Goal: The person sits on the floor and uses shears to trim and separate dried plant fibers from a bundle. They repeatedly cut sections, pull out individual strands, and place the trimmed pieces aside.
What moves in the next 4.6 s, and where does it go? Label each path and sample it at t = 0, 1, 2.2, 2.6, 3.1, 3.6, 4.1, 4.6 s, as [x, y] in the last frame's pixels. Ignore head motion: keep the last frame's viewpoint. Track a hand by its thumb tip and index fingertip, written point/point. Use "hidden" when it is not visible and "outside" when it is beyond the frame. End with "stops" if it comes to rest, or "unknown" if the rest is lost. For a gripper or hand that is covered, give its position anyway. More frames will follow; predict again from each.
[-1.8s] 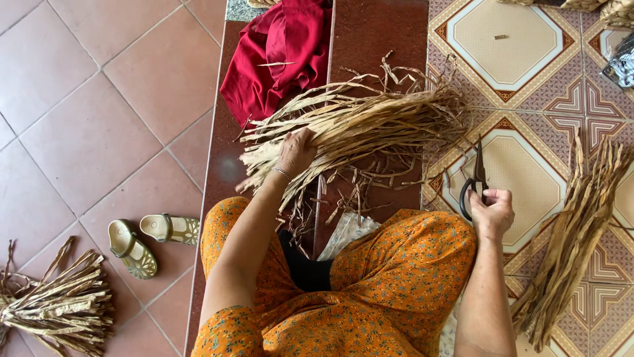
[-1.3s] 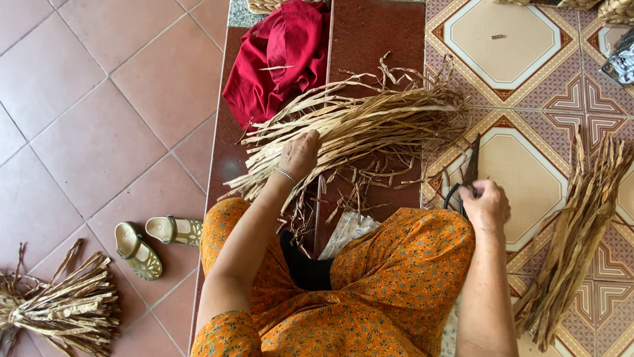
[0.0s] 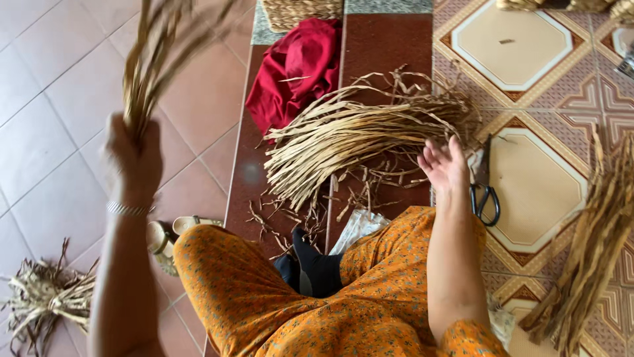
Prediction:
black-handled shears: [482, 184] [482, 184] [482, 184] [482, 184] [482, 184] [482, 184] [482, 184] [484, 171]
bunch of dried plant fibers: [141, 89] [403, 150] [297, 142] [301, 145] [318, 152] [299, 118] [311, 109] [302, 129]
left hand: [151, 120]/[142, 126] [396, 175]/[393, 145] [318, 148]/[328, 148] [334, 165]/[339, 172] [333, 152]/[335, 157] [296, 79]/[301, 86] [316, 76]/[329, 78] [322, 107]/[323, 118]
right hand: [456, 139]/[445, 142] [365, 173]/[365, 170] [394, 187]/[361, 180] [374, 187]/[363, 185] [341, 207]/[343, 211] [339, 218]/[345, 217] [328, 224]/[336, 219] [487, 176]/[492, 174]

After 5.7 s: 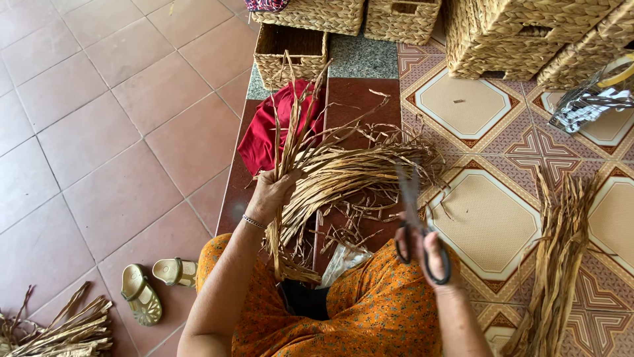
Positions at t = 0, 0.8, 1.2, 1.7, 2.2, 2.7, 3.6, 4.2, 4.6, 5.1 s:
black-handled shears: [416, 228] [396, 226] [415, 231] [398, 230] [409, 238] [410, 243] [375, 211] [357, 209] stops
bunch of dried plant fibers: [281, 180] [301, 195] [312, 201] [319, 216] [319, 221] [317, 228] [258, 174] [254, 167] [251, 192] [417, 195]
left hand: [297, 172]/[298, 180] [316, 201]/[317, 208] [320, 205]/[329, 207] [328, 218]/[334, 223] [329, 226]/[334, 227] [327, 232]/[334, 224] [274, 172]/[280, 167] [275, 165]/[284, 166] [233, 144]/[245, 150] [353, 174]/[349, 151]
right hand: [436, 238]/[402, 221] [397, 243]/[384, 220] [422, 249]/[404, 212] [402, 249]/[388, 238] [424, 257]/[399, 229] [429, 261]/[398, 243] [360, 219]/[373, 211] [309, 250]/[322, 199] [298, 280]/[298, 268] [429, 271]/[424, 270]

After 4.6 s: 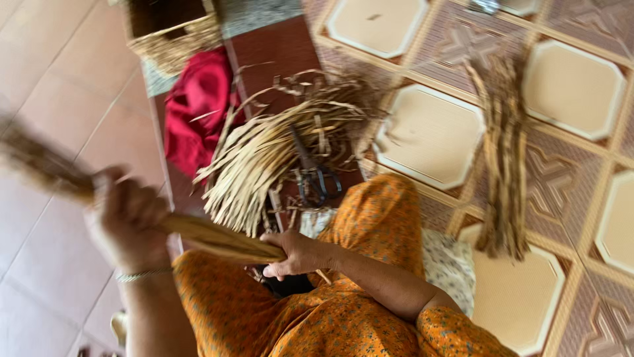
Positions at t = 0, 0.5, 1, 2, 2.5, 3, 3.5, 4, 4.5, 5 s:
black-handled shears: [312, 167] [312, 167] [312, 167] [312, 167] [312, 167] [308, 177] [342, 158] [400, 136] [392, 142] [397, 138]
bunch of dried plant fibers: [163, 218] [353, 130] [479, 157] [504, 141] [512, 135] stops
bunch of dried plant fibers: hidden hidden hidden hidden hidden hidden [286, 142] [283, 138] [267, 140] [307, 147]
left hand: [102, 180]/[123, 179] [264, 150]/[255, 120] [260, 174]/[267, 163] [233, 194]/[235, 188] [250, 194]/[239, 175] [256, 177]/[227, 143] [253, 148]/[238, 142] [250, 168]/[244, 157] [249, 169]/[244, 166] [294, 196]/[287, 173]
right hand: [266, 274]/[263, 261] [391, 203]/[388, 202] [474, 192]/[483, 180] [485, 209]/[516, 182] [321, 192]/[322, 183] [323, 203]/[321, 183] [349, 178]/[352, 162] [403, 154]/[413, 139] [399, 154]/[412, 137] [289, 167]/[290, 174]

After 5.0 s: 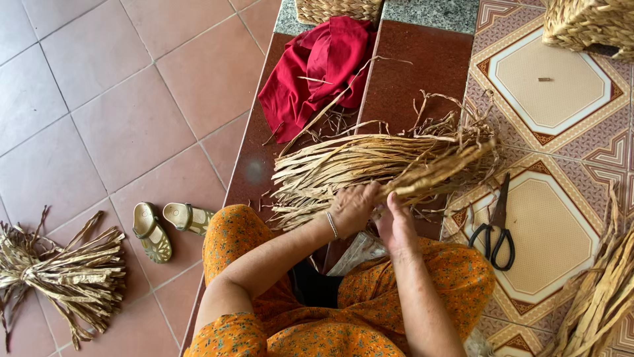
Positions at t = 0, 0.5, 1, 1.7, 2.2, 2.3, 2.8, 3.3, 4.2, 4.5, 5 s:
bunch of dried plant fibers: [416, 180] [411, 200] [418, 193] [424, 203] [428, 206] [430, 208] [422, 199] [427, 207] [432, 204] [428, 200] [418, 198]
left hand: [367, 210]/[375, 185] [340, 131]/[339, 127] [335, 132]/[334, 119] [382, 209]/[394, 196] [367, 267]/[375, 225] [363, 263]/[370, 239] [372, 247]/[370, 236] [304, 212]/[330, 207] [343, 235]/[339, 225] [349, 258]/[349, 248] [375, 208]/[373, 202]
right hand: [392, 190]/[383, 194] [396, 194]/[391, 202] [391, 193]/[383, 195] [409, 193]/[401, 183] [464, 168]/[452, 172] [470, 163]/[458, 167] [386, 218]/[378, 199] [393, 208]/[393, 194] [370, 220]/[367, 203] [368, 233]/[366, 200] [360, 228]/[361, 210]

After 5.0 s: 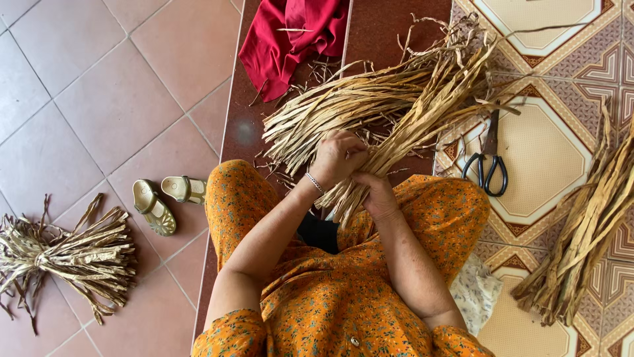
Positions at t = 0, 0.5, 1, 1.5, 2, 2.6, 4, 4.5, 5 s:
black-handled shears: [488, 154] [488, 154] [488, 154] [488, 154] [488, 154] [488, 154] [518, 148] [388, 147] [401, 152]
bunch of dried plant fibers: [408, 134] [406, 125] [408, 126] [384, 118] [385, 100] [389, 99] [290, 94] [280, 97] [293, 79]
left hand: [367, 151]/[365, 145] [356, 156]/[353, 150] [350, 174]/[346, 173] [384, 149]/[377, 143] [407, 100]/[405, 103] [417, 77]/[409, 90] [302, 80]/[301, 85] [292, 85]/[291, 88] [309, 81]/[310, 69]
right hand: [355, 173]/[354, 156] [361, 154]/[354, 157] [366, 158]/[356, 167] [339, 169]/[341, 182] [337, 165]/[337, 169] [321, 188]/[334, 154] [517, 165]/[496, 145] [401, 156]/[375, 130] [395, 175]/[389, 143]

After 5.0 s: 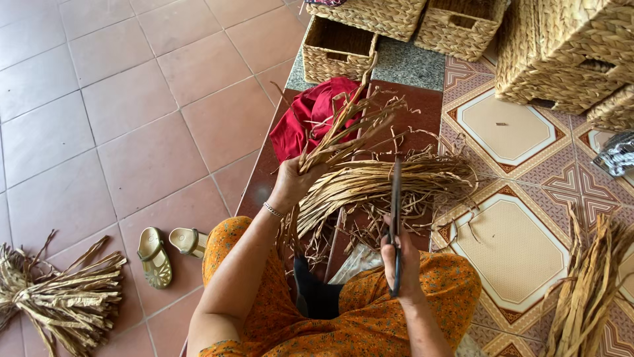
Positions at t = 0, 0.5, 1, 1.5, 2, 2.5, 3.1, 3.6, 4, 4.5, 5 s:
black-handled shears: [395, 228] [377, 223] [380, 213] [408, 216] [406, 211] [406, 237] [395, 220] [406, 215] [426, 233] [409, 241] [406, 240]
bunch of dried plant fibers: [312, 164] [325, 177] [320, 186] [322, 182] [323, 185] [293, 176] [289, 184] [292, 183] [287, 185] [296, 190] [298, 190]
left hand: [324, 166]/[327, 158] [333, 182]/[323, 180] [329, 187]/[320, 187] [324, 191]/[315, 190] [325, 197]/[318, 195] [302, 178]/[302, 179] [295, 190]/[295, 192] [297, 190]/[296, 194] [296, 192]/[297, 191] [298, 197]/[303, 187] [301, 203]/[305, 192]
right hand: [390, 249]/[384, 223] [373, 237]/[370, 212] [371, 228]/[388, 196] [403, 231]/[404, 209] [407, 219]/[395, 204] [412, 251]/[398, 223] [407, 228]/[386, 203] [415, 224]/[392, 210] [435, 249]/[409, 221] [427, 259]/[393, 231] [422, 254]/[392, 226]

